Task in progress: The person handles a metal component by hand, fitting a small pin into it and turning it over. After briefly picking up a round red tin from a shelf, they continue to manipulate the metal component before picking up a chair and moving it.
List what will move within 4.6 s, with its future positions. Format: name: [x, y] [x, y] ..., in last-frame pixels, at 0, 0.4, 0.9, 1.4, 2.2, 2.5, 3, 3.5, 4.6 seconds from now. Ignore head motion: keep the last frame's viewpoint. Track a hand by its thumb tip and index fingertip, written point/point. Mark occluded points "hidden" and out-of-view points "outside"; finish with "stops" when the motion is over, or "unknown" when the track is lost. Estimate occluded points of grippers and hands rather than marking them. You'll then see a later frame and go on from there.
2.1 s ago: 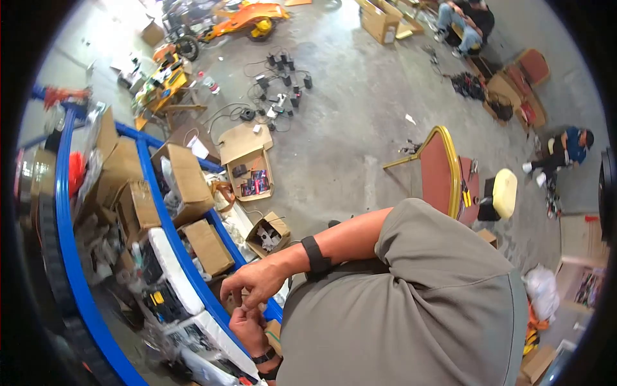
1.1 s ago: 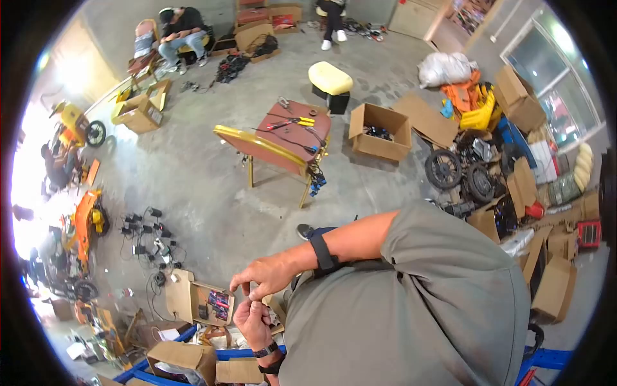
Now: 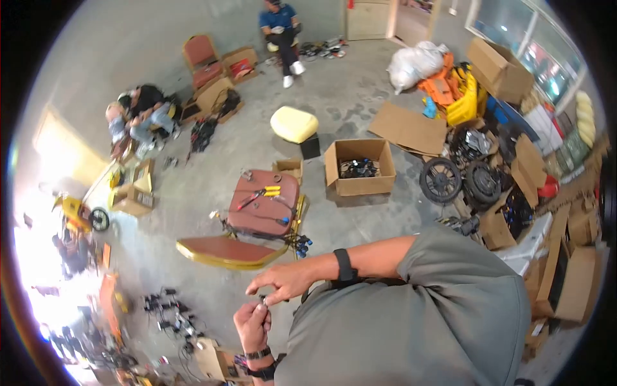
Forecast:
small metal bolt-like component: [262, 300] [250, 325] [244, 385] outside outside outside outside outside outside
left hand: [261, 304]/[266, 308] [253, 327]/[260, 327] outside/[260, 382] outside outside outside outside outside outside
right hand: [269, 303]/[249, 291] [265, 332]/[241, 323] outside/[231, 385] outside outside outside outside outside [218, 377]/[221, 378]

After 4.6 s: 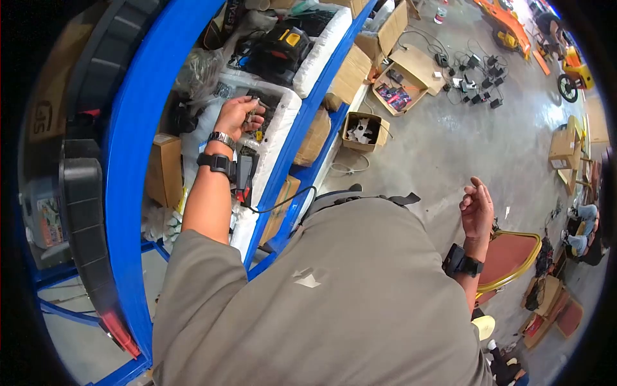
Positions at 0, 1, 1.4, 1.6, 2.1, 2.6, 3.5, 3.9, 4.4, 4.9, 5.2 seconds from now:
small metal bolt-like component: [258, 103] [263, 107] [283, 80] [408, 141] [432, 167] [433, 182] [435, 202] [443, 256] [440, 263] [321, 142] [260, 105]
left hand: [255, 101]/[258, 102] [264, 107]/[265, 104] [283, 83]/[286, 76] [404, 150]/[416, 139] [432, 181]/[429, 160] [431, 196]/[425, 201] [428, 214]/[418, 211] [438, 258]/[437, 253] [436, 266]/[436, 262] [324, 151]/[321, 149] [261, 111]/[257, 104]
right hand: [481, 186]/[474, 177] [531, 196]/[525, 184] [522, 186]/[519, 174] [449, 169]/[445, 146] [443, 175]/[438, 162] [444, 189]/[442, 181] [442, 215]/[441, 212] [452, 266]/[455, 258] [490, 294]/[486, 289] [464, 296]/[462, 293] [469, 282]/[466, 279]

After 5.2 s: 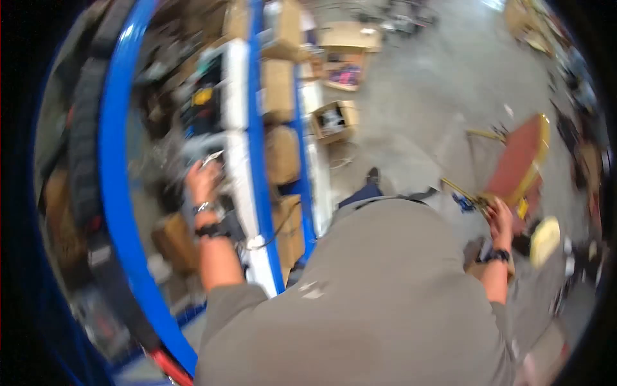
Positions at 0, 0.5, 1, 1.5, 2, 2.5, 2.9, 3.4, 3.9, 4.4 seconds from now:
left hand: [213, 162]/[209, 158] [221, 142]/[218, 143] [429, 173]/[426, 162] [518, 233]/[517, 223] [530, 254]/[530, 251] [530, 261]/[528, 256] [490, 225]/[487, 224] [504, 302]/[503, 294] [472, 236]/[467, 229] [550, 154]/[545, 123]
right hand: [497, 199]/[493, 198] [498, 223]/[494, 222] [537, 321]/[538, 315] [506, 384]/[508, 382] unknown

